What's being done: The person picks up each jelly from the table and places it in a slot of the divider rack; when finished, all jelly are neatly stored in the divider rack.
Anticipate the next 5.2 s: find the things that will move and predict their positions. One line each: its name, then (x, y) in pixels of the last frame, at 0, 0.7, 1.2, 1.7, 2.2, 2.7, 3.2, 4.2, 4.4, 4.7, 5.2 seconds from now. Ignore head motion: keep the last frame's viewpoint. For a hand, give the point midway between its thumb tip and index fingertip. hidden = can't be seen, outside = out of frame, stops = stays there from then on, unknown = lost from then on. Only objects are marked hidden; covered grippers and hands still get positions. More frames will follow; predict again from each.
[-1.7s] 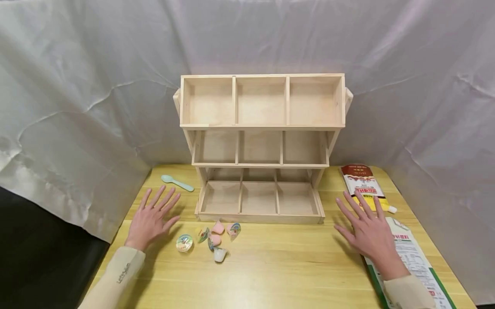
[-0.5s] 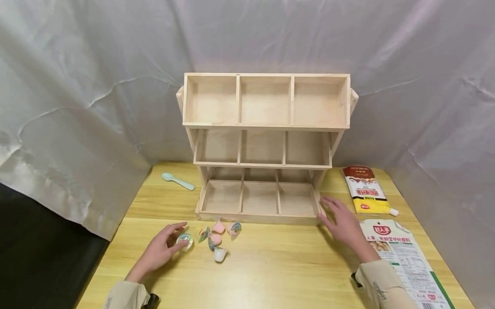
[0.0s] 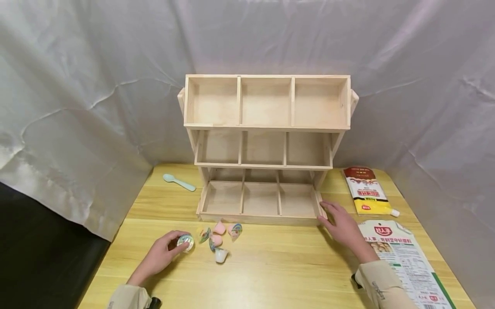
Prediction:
yellow jelly cup: (186, 243) (187, 244) (187, 244) (189, 230) (200, 217) (210, 206) (218, 196) (227, 188) (227, 189) (228, 191) (231, 194)
left hand: (191, 239) (192, 242) (192, 241) (195, 228) (205, 215) (215, 205) (223, 194) (233, 191) (233, 191) (234, 192) (237, 194)

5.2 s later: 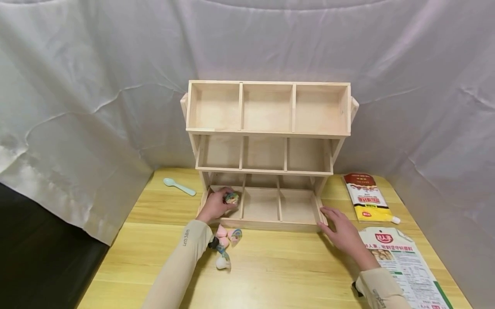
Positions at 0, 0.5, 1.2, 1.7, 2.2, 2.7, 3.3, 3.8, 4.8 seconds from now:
yellow jelly cup: (204, 240) (204, 240) (204, 240) (204, 240) (204, 240) (205, 240) (206, 239) (205, 238) (214, 219)
left hand: (237, 199) (238, 200) (235, 195) (217, 203) (205, 231) (207, 238) (206, 237) (205, 235) (214, 216)

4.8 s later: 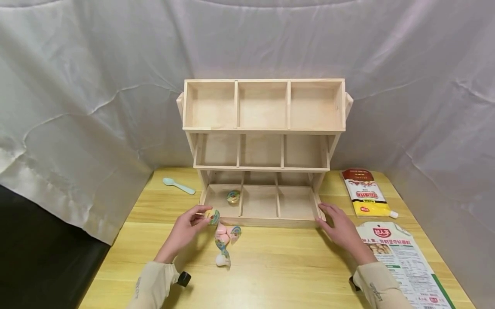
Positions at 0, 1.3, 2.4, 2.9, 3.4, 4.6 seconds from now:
yellow jelly cup: (212, 216) (217, 203) (216, 198) (218, 201) (218, 203) (220, 205)
left hand: (213, 214) (219, 198) (223, 199) (223, 201) stops

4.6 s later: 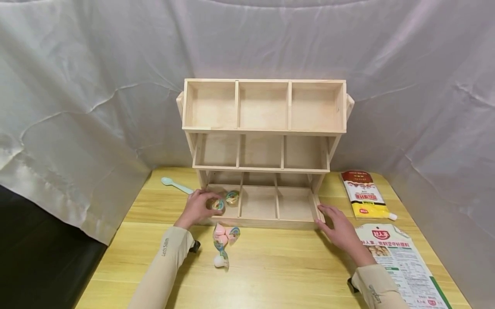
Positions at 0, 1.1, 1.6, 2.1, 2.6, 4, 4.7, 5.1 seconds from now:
pink jelly cup: (220, 231) (220, 231) (220, 231) (220, 231) (224, 233) (227, 226) (236, 212) (242, 206)
left hand: (223, 205) (221, 230) (220, 231) (220, 230) (223, 233) (228, 226) (238, 212) (247, 207)

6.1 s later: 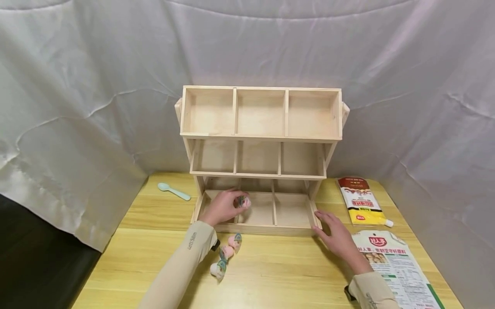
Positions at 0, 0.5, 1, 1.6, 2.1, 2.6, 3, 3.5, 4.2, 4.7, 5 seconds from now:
left hand: (250, 202) (252, 202) (253, 203) (253, 202) (253, 202) (253, 200) (252, 208) (237, 233) (228, 250) stops

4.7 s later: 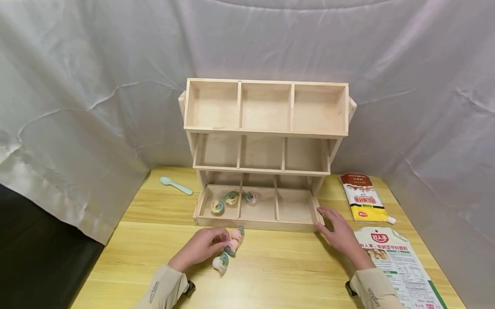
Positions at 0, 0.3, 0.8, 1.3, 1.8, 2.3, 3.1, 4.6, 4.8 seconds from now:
pink jelly cup: (231, 246) (233, 247) (233, 245) (229, 243) (230, 244) (232, 236) (234, 228) (249, 214) (253, 211)
left hand: (231, 244) (230, 244) (230, 243) (227, 241) (231, 240) (235, 228) (239, 224) (257, 214) (260, 212)

